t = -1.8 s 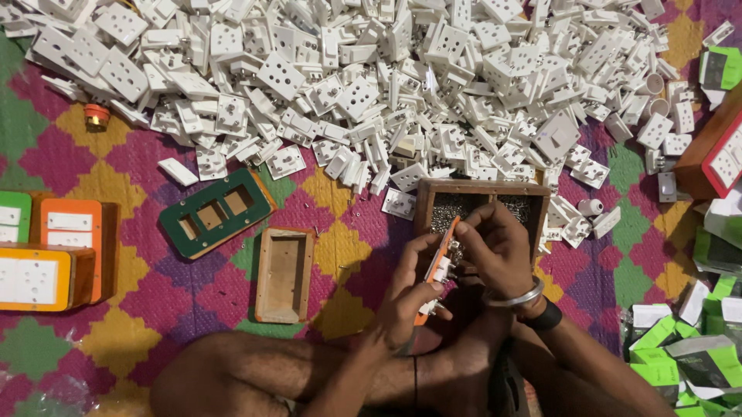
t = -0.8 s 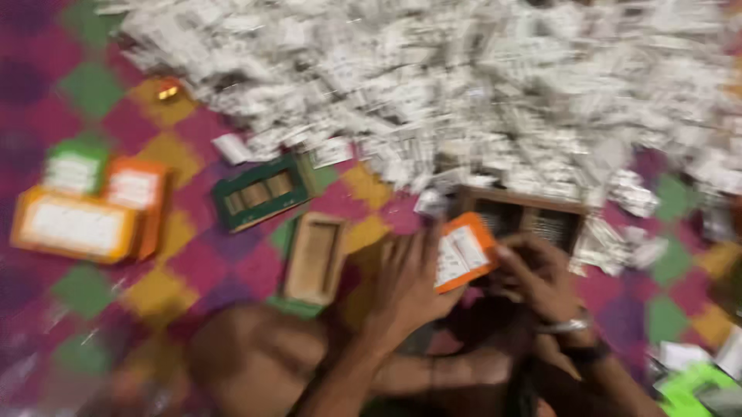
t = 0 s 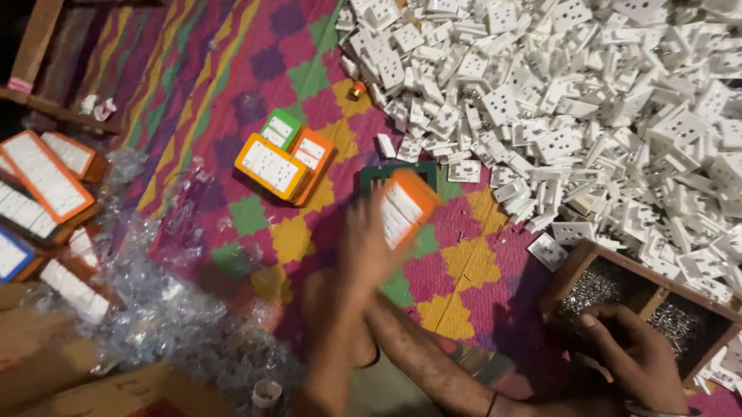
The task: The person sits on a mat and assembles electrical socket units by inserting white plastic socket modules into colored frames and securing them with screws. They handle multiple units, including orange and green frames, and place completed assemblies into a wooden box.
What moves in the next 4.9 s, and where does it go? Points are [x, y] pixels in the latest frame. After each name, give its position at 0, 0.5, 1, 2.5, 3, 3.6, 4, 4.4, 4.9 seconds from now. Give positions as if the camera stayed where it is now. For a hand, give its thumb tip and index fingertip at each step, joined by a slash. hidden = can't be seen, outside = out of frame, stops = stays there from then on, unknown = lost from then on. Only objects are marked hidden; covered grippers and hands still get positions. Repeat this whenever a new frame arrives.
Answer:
orange faceplate with white sockets: [394, 215] [297, 130] [293, 137] [279, 129] stops
small wooden back box: [417, 199] hidden hidden [304, 149] stops
dark green faceplate: [394, 177] [394, 177] [394, 177] [601, 305] [606, 307] [574, 305] [584, 343] [572, 324] [548, 257]
small wooden back box: [395, 185] [395, 185] [395, 185] [395, 185] [402, 242] [417, 249] stops
left hand: [413, 240]/[380, 187] [296, 129]/[315, 114] [282, 138]/[305, 122] [546, 340]/[531, 260] [395, 245]/[368, 243] [494, 279]/[506, 276] [512, 347]/[528, 317] [503, 325]/[522, 304] [480, 255]/[501, 244]
right hand: [590, 323]/[583, 319] [596, 332]/[591, 325] [592, 332]/[597, 327] [606, 330]/[608, 310] [627, 328]/[625, 314] [573, 325]/[585, 301] [542, 327]/[554, 301] [520, 328]/[529, 272] [701, 205]/[713, 195]

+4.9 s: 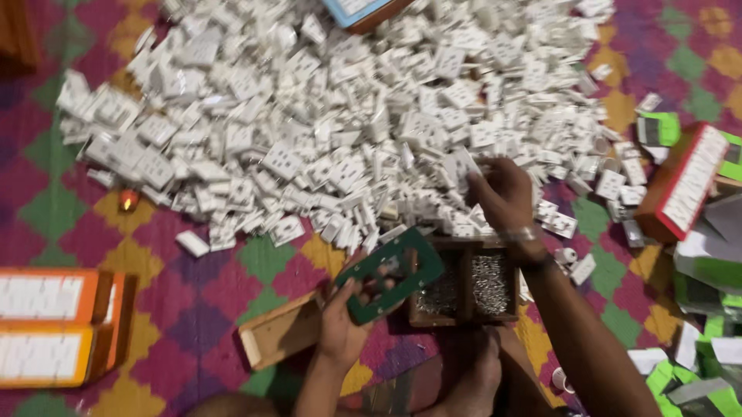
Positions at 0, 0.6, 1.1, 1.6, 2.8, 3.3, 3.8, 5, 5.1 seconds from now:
dark green faceplate: [390, 276] [406, 265] [372, 266] [407, 270] [383, 258] [406, 231] [411, 251] [435, 252] [435, 250]
white socket module: [464, 169] [386, 287] [357, 288] [390, 290] [368, 278] [384, 252] [396, 266] hidden hidden
left hand: [352, 282]/[364, 261] [378, 281]/[381, 254] [345, 286]/[359, 258] [380, 284]/[392, 261] [357, 256]/[367, 242] [361, 229]/[368, 217] [385, 239]/[392, 228] [409, 266]/[418, 250] [414, 260]/[420, 243]
right hand: [464, 169]/[467, 158] [396, 294]/[408, 286] [487, 286]/[487, 276] [478, 284]/[478, 283] [444, 267]/[454, 260] unknown

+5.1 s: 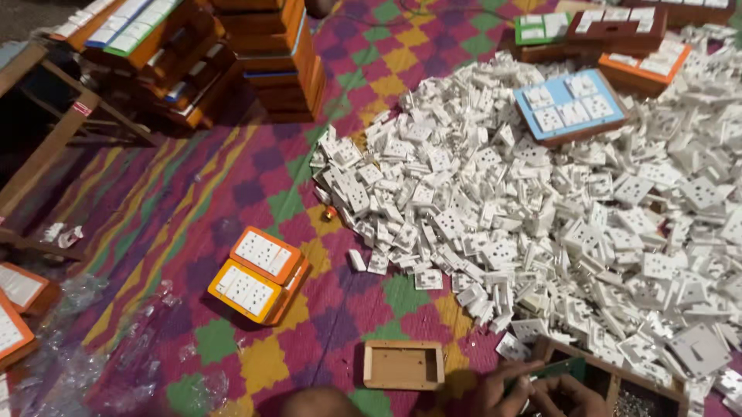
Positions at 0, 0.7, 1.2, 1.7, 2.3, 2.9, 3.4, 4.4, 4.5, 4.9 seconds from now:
dark green faceplate: [550, 374] [553, 360] [573, 373] [527, 386] [492, 341] [515, 354] [512, 353] [510, 355] [511, 356] [515, 358]
white socket module: hidden [523, 365] [514, 380] [504, 395] [471, 359] [492, 374] [492, 376] [493, 377] [493, 379] [498, 382]
left hand: [526, 370]/[537, 356] [533, 347]/[544, 325] [532, 386]/[553, 362] [486, 398]/[493, 378] [462, 368]/[461, 348] [483, 385]/[482, 366] [486, 390]/[485, 371] [487, 393]/[486, 377] [487, 394]/[487, 378] [491, 395]/[493, 382]
right hand: [527, 382]/[531, 378] [578, 328]/[582, 322] [608, 341]/[604, 331] [591, 384]/[586, 357] outside/[531, 414] [520, 397]/[514, 395] [514, 394]/[516, 391] [515, 395]/[517, 391] [515, 397]/[519, 391] [513, 407]/[520, 399]

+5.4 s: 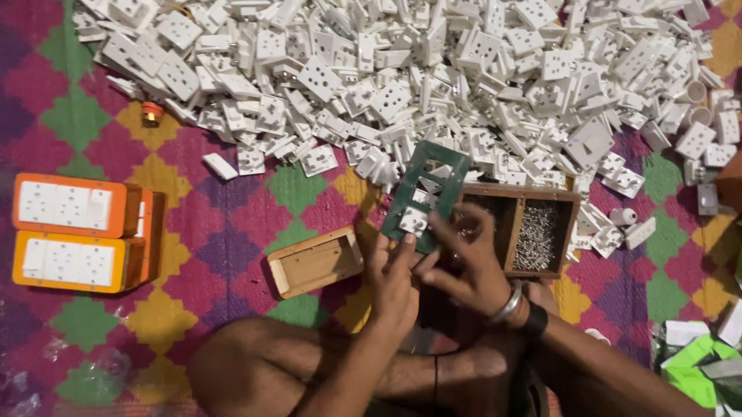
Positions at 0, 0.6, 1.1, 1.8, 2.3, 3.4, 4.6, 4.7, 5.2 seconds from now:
dark green faceplate: [425, 196] [426, 192] [443, 198] [472, 214] [468, 213] [474, 217] [473, 218] [465, 217] [408, 225]
white socket module: [414, 221] [414, 218] [429, 222] [450, 244] [449, 242] [461, 246] [451, 240] [444, 241] [396, 249]
left hand: [412, 237]/[406, 220] [409, 232]/[404, 214] [423, 236]/[420, 215] [444, 257]/[442, 225] [441, 258]/[439, 224] [450, 261]/[447, 228] [437, 261]/[450, 235] [443, 267]/[437, 226] [424, 246]/[383, 197]
right hand: [430, 270]/[442, 222] [472, 244]/[480, 239] [481, 244]/[480, 236] [463, 242]/[460, 233] [459, 240]/[465, 232] [469, 232]/[482, 230] [501, 217]/[488, 203] [480, 225]/[477, 210] [509, 100]/[515, 87]

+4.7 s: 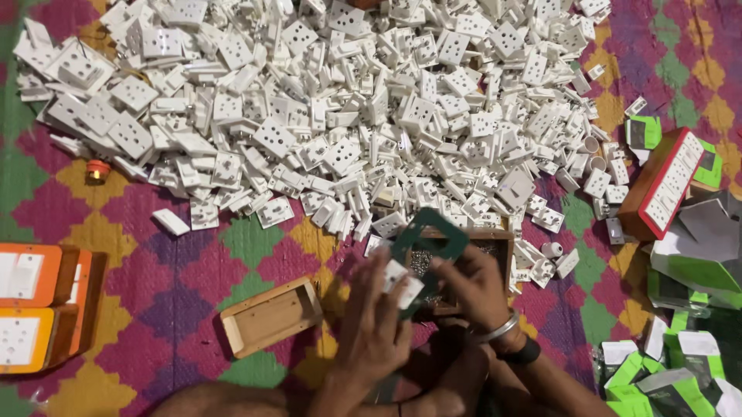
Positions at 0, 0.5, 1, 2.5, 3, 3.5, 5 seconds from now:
dark green faceplate: [419, 259] [366, 270] [395, 273] [397, 282] [401, 281] [402, 280] hidden
white socket module: [401, 284] [356, 296] hidden hidden hidden hidden hidden
white socket module: hidden [456, 162] [398, 286] [397, 282] [401, 281] [402, 280] hidden
left hand: [402, 311]/[394, 271] [383, 290]/[341, 245] [380, 305]/[372, 248] [405, 307]/[377, 252] [399, 311]/[381, 254] [401, 312]/[385, 256] unknown
right hand: [433, 267]/[430, 252] [448, 153]/[452, 142] [412, 279]/[395, 258] [446, 298]/[447, 287] [428, 299]/[419, 291] [419, 296]/[416, 289] [406, 287]/[400, 281]

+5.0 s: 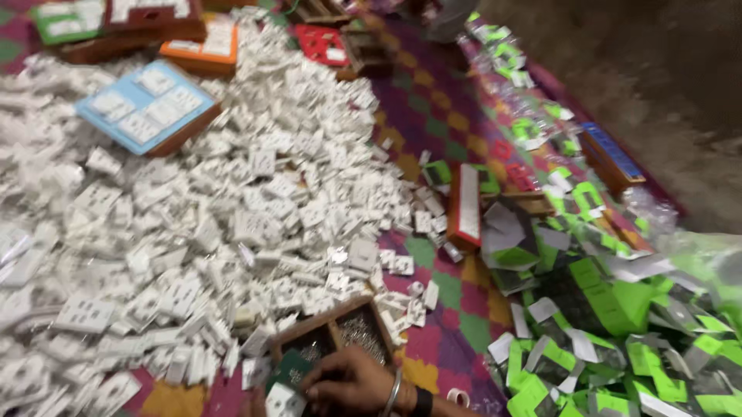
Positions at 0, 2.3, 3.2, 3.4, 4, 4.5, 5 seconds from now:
dark green faceplate: hidden [298, 362] [270, 397] [264, 397] [274, 391] [281, 376] [281, 373]
white socket module: hidden hidden outside outside outside [279, 407] [278, 405]
white socket module: hidden [297, 378] [270, 394] [264, 394] [274, 387] [281, 371] [281, 369]
right hand: [311, 391]/[305, 388] [312, 340]/[303, 341] [331, 375]/[331, 361] [328, 383]/[328, 376] [332, 380]/[331, 376] [333, 371]/[324, 367] [332, 372]/[324, 368]

